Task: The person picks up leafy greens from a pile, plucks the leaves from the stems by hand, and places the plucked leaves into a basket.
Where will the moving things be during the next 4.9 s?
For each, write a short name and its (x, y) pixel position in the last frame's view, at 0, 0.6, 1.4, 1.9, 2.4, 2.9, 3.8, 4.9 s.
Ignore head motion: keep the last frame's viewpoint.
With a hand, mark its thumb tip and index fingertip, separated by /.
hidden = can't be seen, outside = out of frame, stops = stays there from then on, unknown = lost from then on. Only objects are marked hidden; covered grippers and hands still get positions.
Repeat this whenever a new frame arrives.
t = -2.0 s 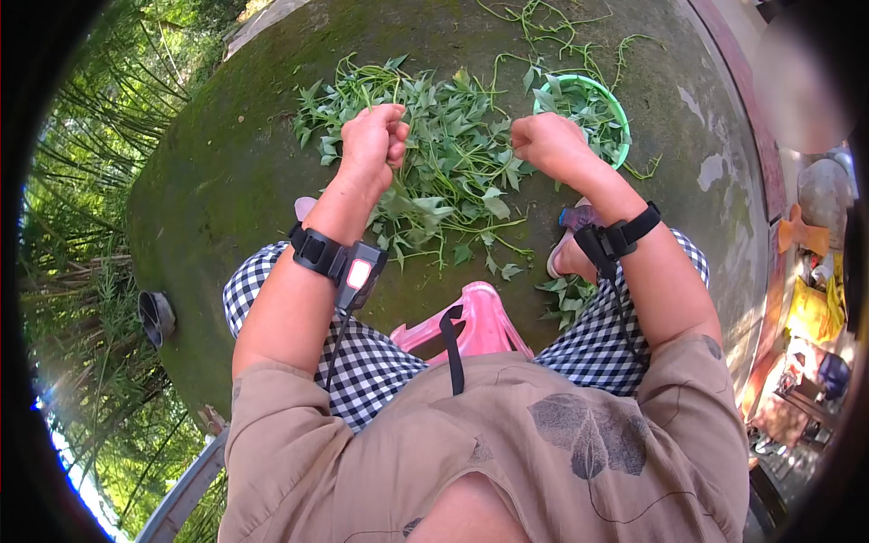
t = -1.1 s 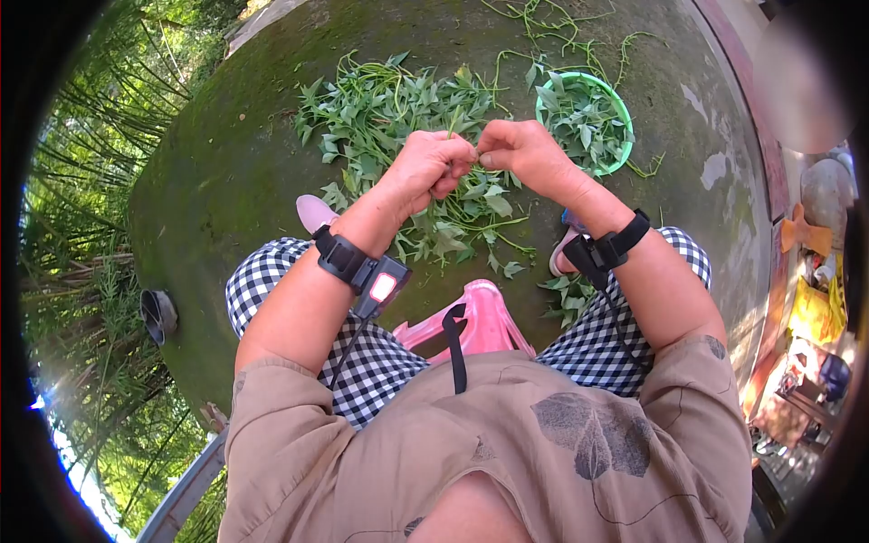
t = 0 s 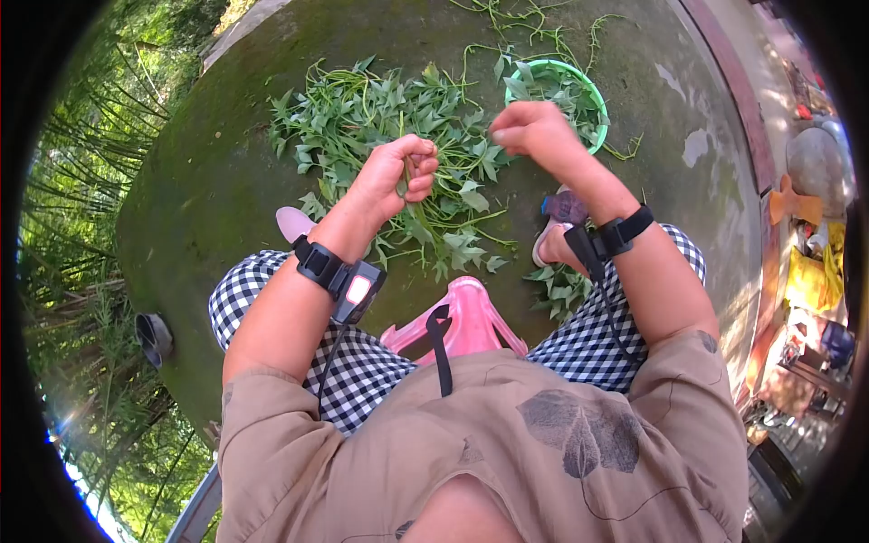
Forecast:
long leafy green vine: (415, 210) (404, 212) (421, 186) (436, 178) (430, 176) (437, 189) (426, 186) (458, 175)
left hand: (426, 146)/(422, 156) (412, 147)/(413, 154) (383, 110)/(426, 116) (392, 150)/(390, 156) (408, 136)/(415, 136) (441, 174)/(437, 178) (434, 163)/(447, 167) (414, 157)/(414, 163)
right hand: (497, 138)/(495, 132) (481, 171)/(486, 169) (428, 200)/(426, 195) (432, 151)/(415, 167) (428, 163)/(419, 181) (442, 137)/(441, 142) (451, 152)/(445, 157) (510, 118)/(506, 123)

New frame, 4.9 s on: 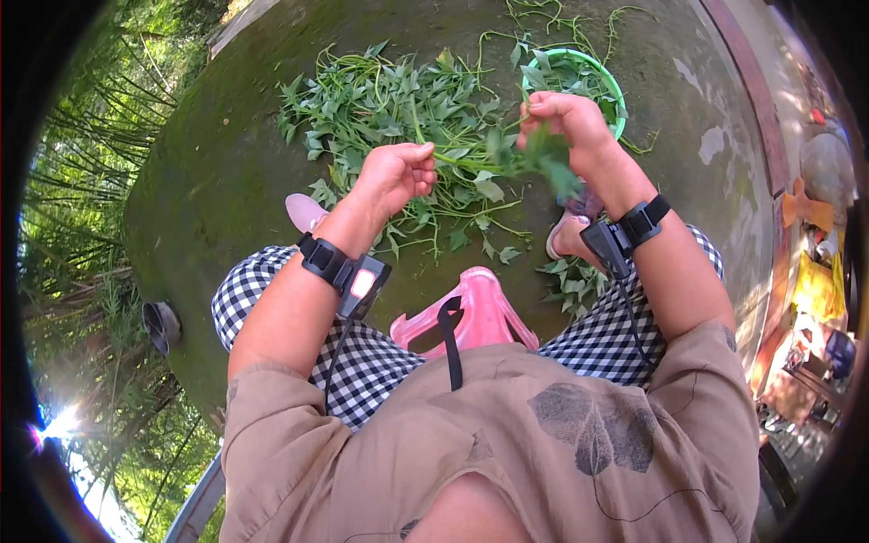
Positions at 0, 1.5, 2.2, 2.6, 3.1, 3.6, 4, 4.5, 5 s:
long leafy green vine: (475, 166) (465, 193) (471, 189) (471, 150) (473, 107) (490, 125) (487, 130) (452, 129) (468, 132)
small bunch of green leaf stalks: hidden hidden hidden hidden (378, 62) (440, 90) (469, 104) (434, 134) (442, 136)
left hand: (428, 145)/(429, 152) (457, 164)/(461, 160) (471, 155)/(477, 167) (458, 126)/(464, 133) (352, 40)/(367, 39) (452, 96)/(457, 94) (482, 117)/(483, 120) (449, 102)/(448, 112) (462, 113)/(457, 123)
right hand: (533, 107)/(528, 112) (456, 131)/(461, 129) (473, 129)/(482, 139) (468, 104)/(480, 118) (511, 52)/(512, 62) (517, 55)/(523, 69) (499, 60)/(507, 72) (472, 78)/(470, 84) (477, 78)/(478, 83)

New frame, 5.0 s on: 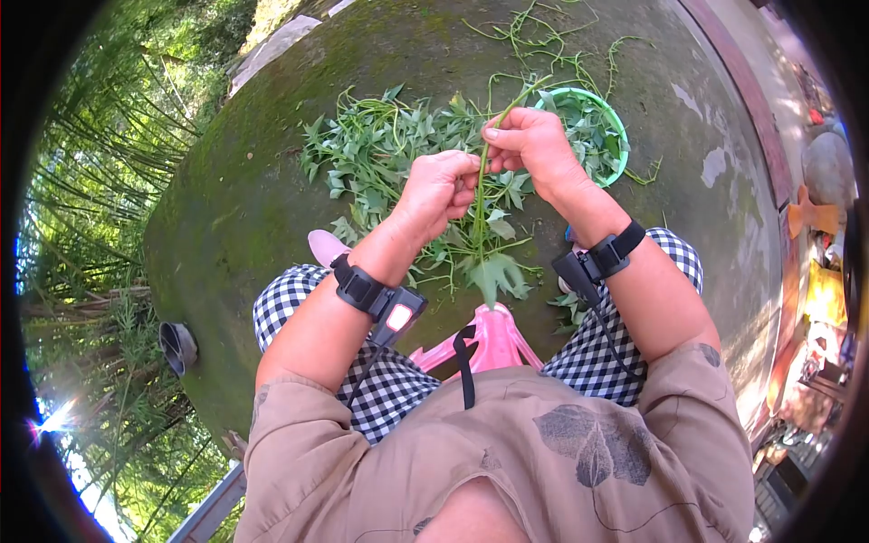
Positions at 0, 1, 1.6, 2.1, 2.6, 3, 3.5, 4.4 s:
long leafy green vine: (481, 179) (482, 164) (510, 172) (489, 176) (476, 182) (486, 167) (530, 162) (515, 171)
small bunch of green leaf stalks: (459, 183) (417, 143) (399, 184) (468, 172) (453, 204) (438, 191) (389, 155) (479, 212)
left hand: (475, 162)/(471, 171) (395, 120)/(410, 119) (424, 125)/(423, 127) (482, 183)/(486, 189) (468, 188)/(470, 197) (441, 167)/(445, 173) (381, 121)/(394, 124) (493, 194)/(503, 205)
right hand: (487, 132)/(488, 136) (512, 124)/(512, 129) (530, 119)/(535, 128) (494, 133)/(505, 142) (480, 149)/(490, 156) (501, 127)/(511, 137) (558, 121)/(565, 133) (538, 123)/(533, 129)

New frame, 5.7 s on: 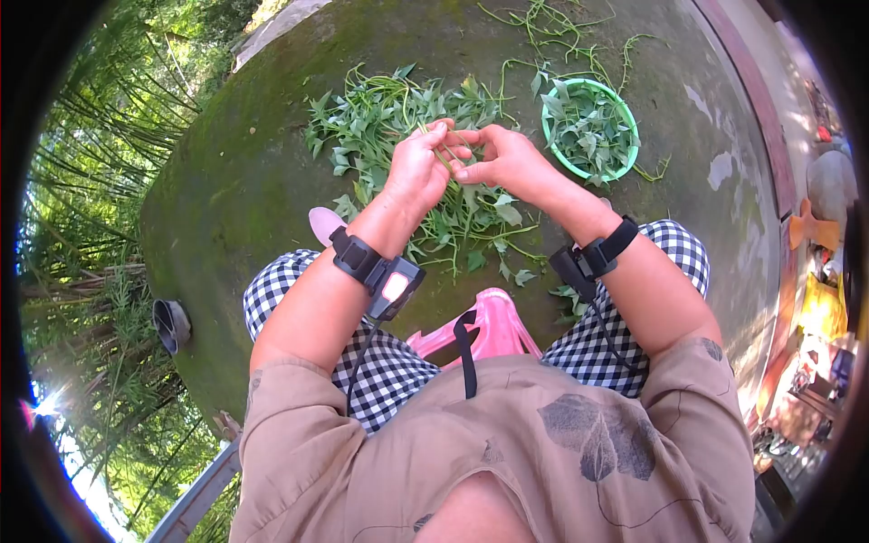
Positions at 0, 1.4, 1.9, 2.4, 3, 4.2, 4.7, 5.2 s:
small bunch of green leaf stalks: (443, 157) (446, 132) (421, 132) (462, 155) (466, 159) (465, 171) (470, 173) (460, 186)
green stalk with lobed leaf: hidden (480, 128) (479, 133) (485, 141) (492, 148) (508, 156) (503, 179) (550, 157)
left hand: (438, 122)/(452, 123) (448, 84)/(474, 90) (439, 117)/(441, 115) (485, 148)/(481, 155) (489, 144)/(488, 153) (495, 151)/(498, 156) (495, 153)/(492, 160) (479, 166)/(476, 172)
right hand: (462, 172)/(473, 142) (478, 136)/(476, 140) (511, 129)/(514, 126) (499, 141)/(503, 137) (504, 147)/(506, 142) (520, 162)/(521, 154) (506, 165)/(505, 155) (572, 115)/(570, 114)

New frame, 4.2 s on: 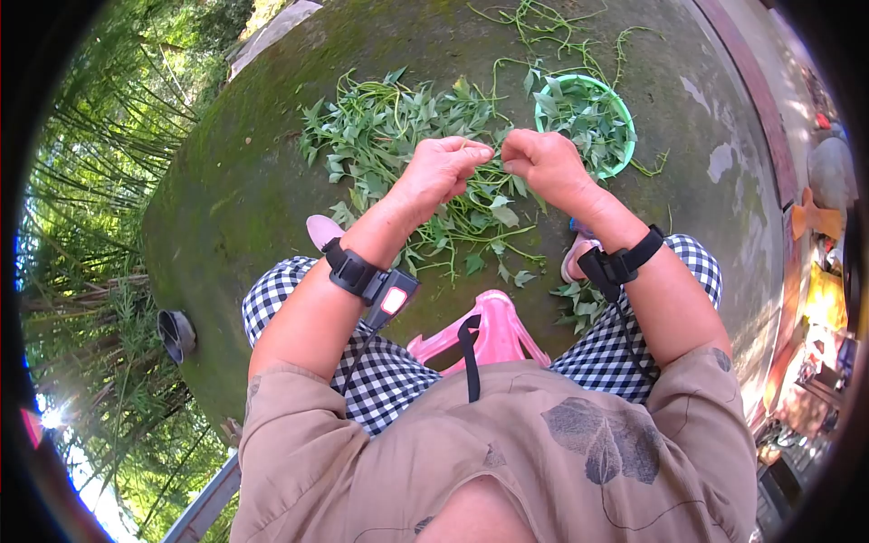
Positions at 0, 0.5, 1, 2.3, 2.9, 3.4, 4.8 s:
small bunch of green leaf stalks: (455, 176) (460, 179) (451, 192) (451, 193) (443, 171) (443, 154) (468, 177)
green stalk with lobed leaf: (498, 159) (494, 183) (541, 158) hidden hidden hidden hidden
left hand: (485, 155)/(488, 160) (485, 157)/(482, 164) (469, 170)/(466, 177) (474, 184)/(469, 172) (420, 116)/(442, 115) (414, 107)/(425, 118) (467, 172)/(467, 179)
right hand: (510, 165)/(512, 156) (497, 168)/(495, 159) (562, 115)/(560, 113) (605, 136)/(611, 147) (452, 193)/(452, 194) (451, 171)/(454, 178) (481, 180)/(484, 172)

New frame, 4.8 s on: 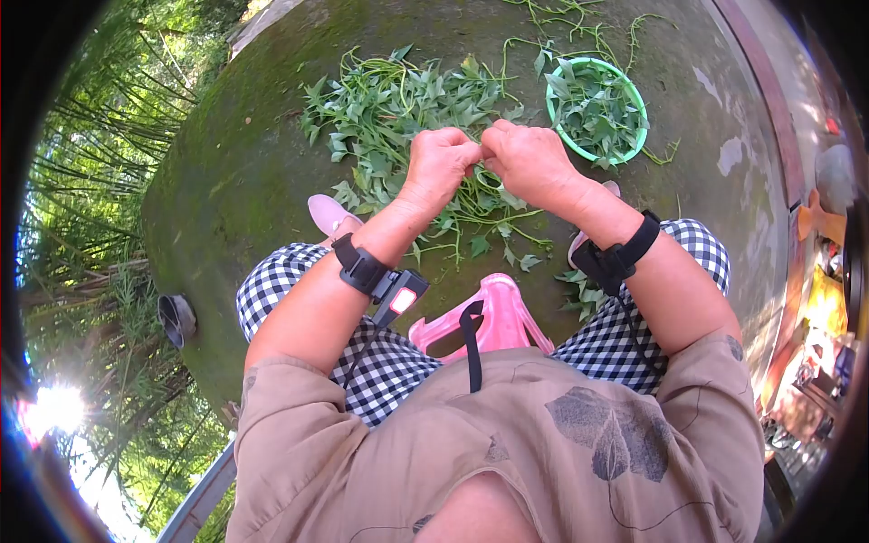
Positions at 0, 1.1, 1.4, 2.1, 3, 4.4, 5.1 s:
small bunch of green leaf stalks: (478, 157) (500, 166) (503, 168) (472, 183) hidden hidden hidden
left hand: (477, 152)/(476, 159) (498, 164)/(495, 169) (502, 165)/(498, 173) (482, 156)/(489, 163) (480, 146)/(491, 149) (450, 237)/(450, 221) (453, 272)/(448, 254)
right hand: (492, 160)/(495, 153) (513, 162)/(513, 156) (513, 168)/(511, 163) (620, 106)/(630, 98) (510, 172)/(519, 182) (457, 103)/(452, 91) (454, 179)/(464, 176)

